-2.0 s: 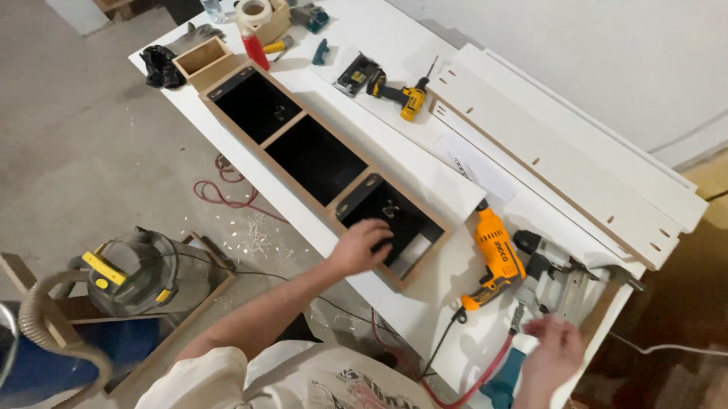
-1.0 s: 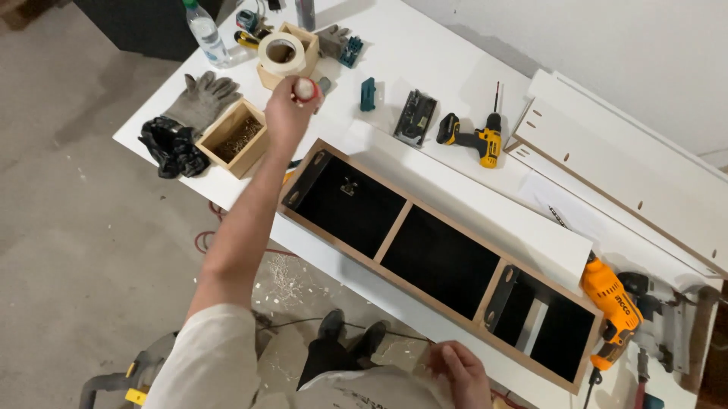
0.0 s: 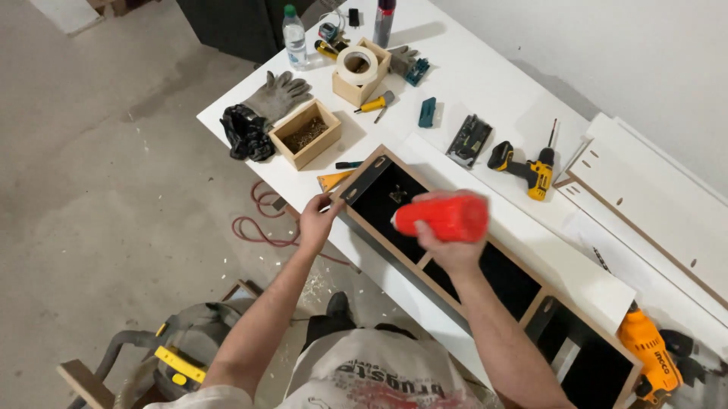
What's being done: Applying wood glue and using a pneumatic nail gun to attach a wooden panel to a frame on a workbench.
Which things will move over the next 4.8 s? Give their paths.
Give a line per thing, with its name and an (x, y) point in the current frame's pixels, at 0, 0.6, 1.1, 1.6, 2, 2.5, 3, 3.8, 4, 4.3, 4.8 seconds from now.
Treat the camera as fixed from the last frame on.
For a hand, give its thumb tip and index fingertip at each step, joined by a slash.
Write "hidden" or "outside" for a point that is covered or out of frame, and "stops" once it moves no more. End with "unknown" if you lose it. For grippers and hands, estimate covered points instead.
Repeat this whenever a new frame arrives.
red glue bottle: (444, 218) (347, 161) (341, 157) (349, 154) (368, 139) (390, 122) (406, 114) (443, 139) (459, 151) (481, 170) (523, 204)
left hand: (344, 194)/(331, 189) (355, 204)/(334, 189) (354, 204)/(335, 189) (354, 204)/(334, 189) (354, 206)/(334, 189) (352, 206)/(333, 190) (350, 204)/(332, 189) (349, 204)/(329, 188) (347, 205)/(328, 189) (348, 204)/(328, 188) (345, 204)/(314, 183)
right hand: (413, 215)/(441, 192) (340, 170)/(361, 154) (337, 167)/(357, 150) (342, 162)/(363, 147) (357, 144)/(379, 134) (376, 126)/(401, 117) (391, 114)/(418, 104) (426, 137)/(452, 132) (441, 146)/(468, 143) (462, 163)/(490, 162) (496, 191)/(520, 193)

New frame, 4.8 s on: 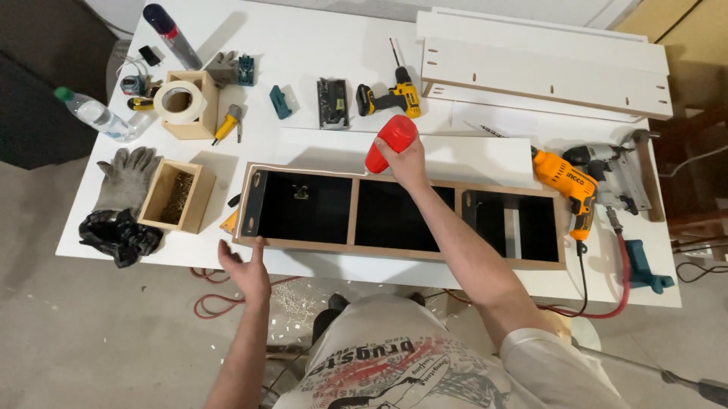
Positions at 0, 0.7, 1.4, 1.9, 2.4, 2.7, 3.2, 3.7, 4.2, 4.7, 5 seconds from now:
red glue bottle: (390, 143) (458, 152) (519, 160) (562, 167) (598, 171) (611, 176) (625, 196) (626, 230) (626, 252) (622, 262) (484, 208)
left hand: (261, 238)/(221, 240) (409, 248)/(407, 236) (419, 253)/(400, 239) (423, 252)/(404, 240) (429, 251)/(406, 242) (430, 251)/(408, 243) (427, 251)/(407, 243) (429, 253)/(408, 243) (429, 253)/(407, 243) (421, 252)/(406, 240) (398, 259)/(396, 246)
right hand: (373, 142)/(394, 129) (441, 149)/(462, 140) (505, 154)/(525, 148) (551, 161)/(573, 156) (586, 163)/(606, 159) (599, 167)/(619, 164) (615, 186)/(635, 185) (620, 222)/(638, 225) (619, 244)/(641, 246) (594, 255)/(631, 248) (468, 211)/(490, 195)

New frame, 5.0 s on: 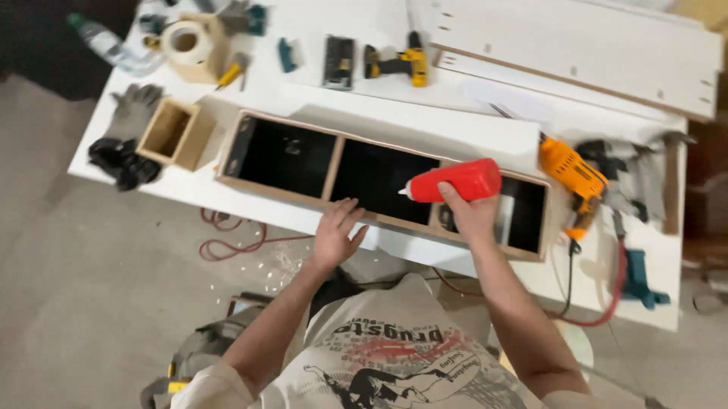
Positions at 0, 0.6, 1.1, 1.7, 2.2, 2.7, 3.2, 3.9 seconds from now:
red glue bottle: (453, 183) (237, 141) (236, 142) (262, 150) (303, 160) (348, 173) (400, 188) (476, 210)
left hand: (366, 224)/(364, 210) (317, 225)/(310, 206) (310, 225)/(306, 207) (302, 223)/(301, 210) (310, 224)/(312, 212) (338, 226)/(339, 216) (362, 231)/(364, 221) (376, 236)/(379, 225)
right hand: (435, 183)/(461, 169) (218, 148)/(242, 127) (219, 151)/(239, 126) (248, 156)/(265, 135) (289, 163)/(307, 147) (334, 176)/(352, 160) (387, 189)/(405, 178) (464, 210)/(479, 201)

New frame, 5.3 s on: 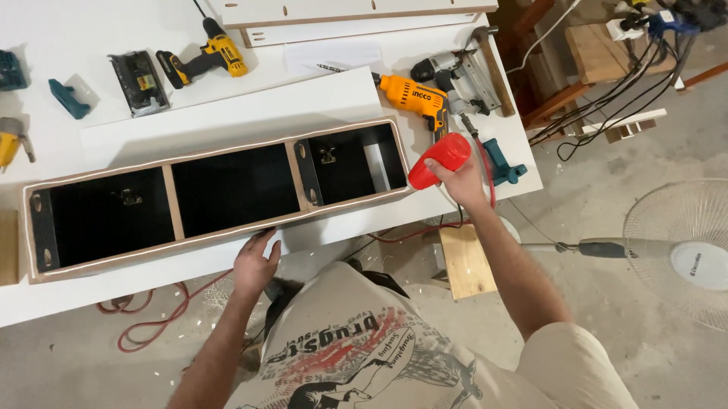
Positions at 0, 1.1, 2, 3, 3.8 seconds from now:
red glue bottle: (439, 160) (186, 196) (182, 168) (184, 136) (324, 171)
left hand: (278, 243)/(274, 230) (217, 267)/(210, 255) (210, 271)/(206, 258) (207, 274)/(203, 259) (254, 262)/(255, 246)
right hand: (429, 164)/(443, 149) (176, 206)/(189, 182) (166, 176)/(184, 152) (169, 145)/(190, 127) (311, 178)/(324, 163)

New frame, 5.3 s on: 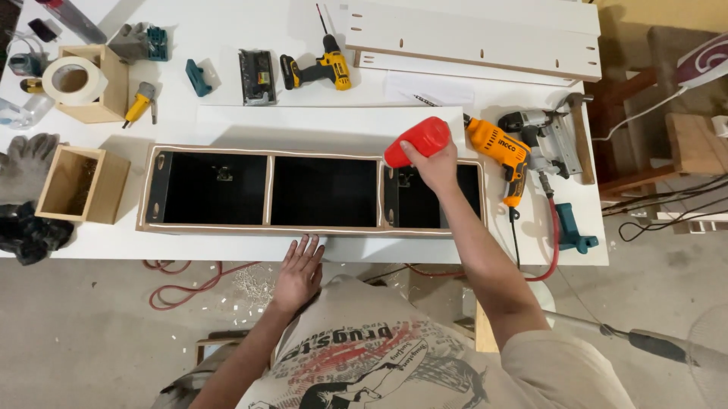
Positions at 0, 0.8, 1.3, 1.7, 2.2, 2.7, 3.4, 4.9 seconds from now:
red glue bottle: (417, 142) (423, 172) (422, 154) (248, 156) (163, 160) (166, 135) (204, 143) (595, 214)
left hand: (320, 263)/(326, 246) (320, 263)/(325, 248) (317, 262)/(322, 246) (281, 261)/(280, 244) (247, 259)/(243, 243) (243, 260)/(240, 244) (236, 261)/(233, 245) (453, 268)/(456, 256)
right hand: (405, 144)/(423, 134) (413, 174)/(430, 166) (406, 156)/(425, 145) (233, 168)/(254, 145) (145, 168)/(165, 143) (149, 143)/(171, 123) (197, 129)/(214, 135) (580, 214)/(601, 214)

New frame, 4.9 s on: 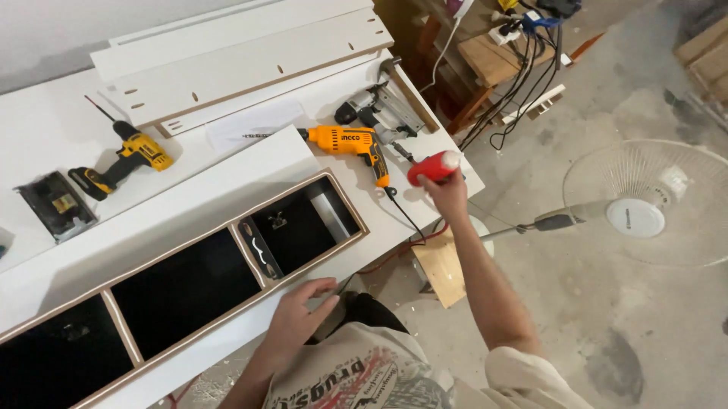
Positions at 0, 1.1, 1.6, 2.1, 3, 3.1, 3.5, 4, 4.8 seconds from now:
red glue bottle: (433, 169) (436, 135) stops
long thin panel, white with brown back: (159, 222) (159, 222) (194, 203) (105, 136) outside outside outside (283, 360) (321, 377)
left hand: (337, 300)/(339, 283) (304, 266)/(299, 258) (249, 319)/(243, 309) (160, 291)/(150, 278) outside outside outside outside outside
right hand: (420, 178)/(438, 166) (346, 146)/(343, 153) (290, 149)/(306, 146) (282, 76)/(291, 76) (412, 308)/(402, 302) (417, 297)/(407, 286) (432, 294)/(425, 277) (436, 257)/(435, 246) (450, 268)/(447, 259)

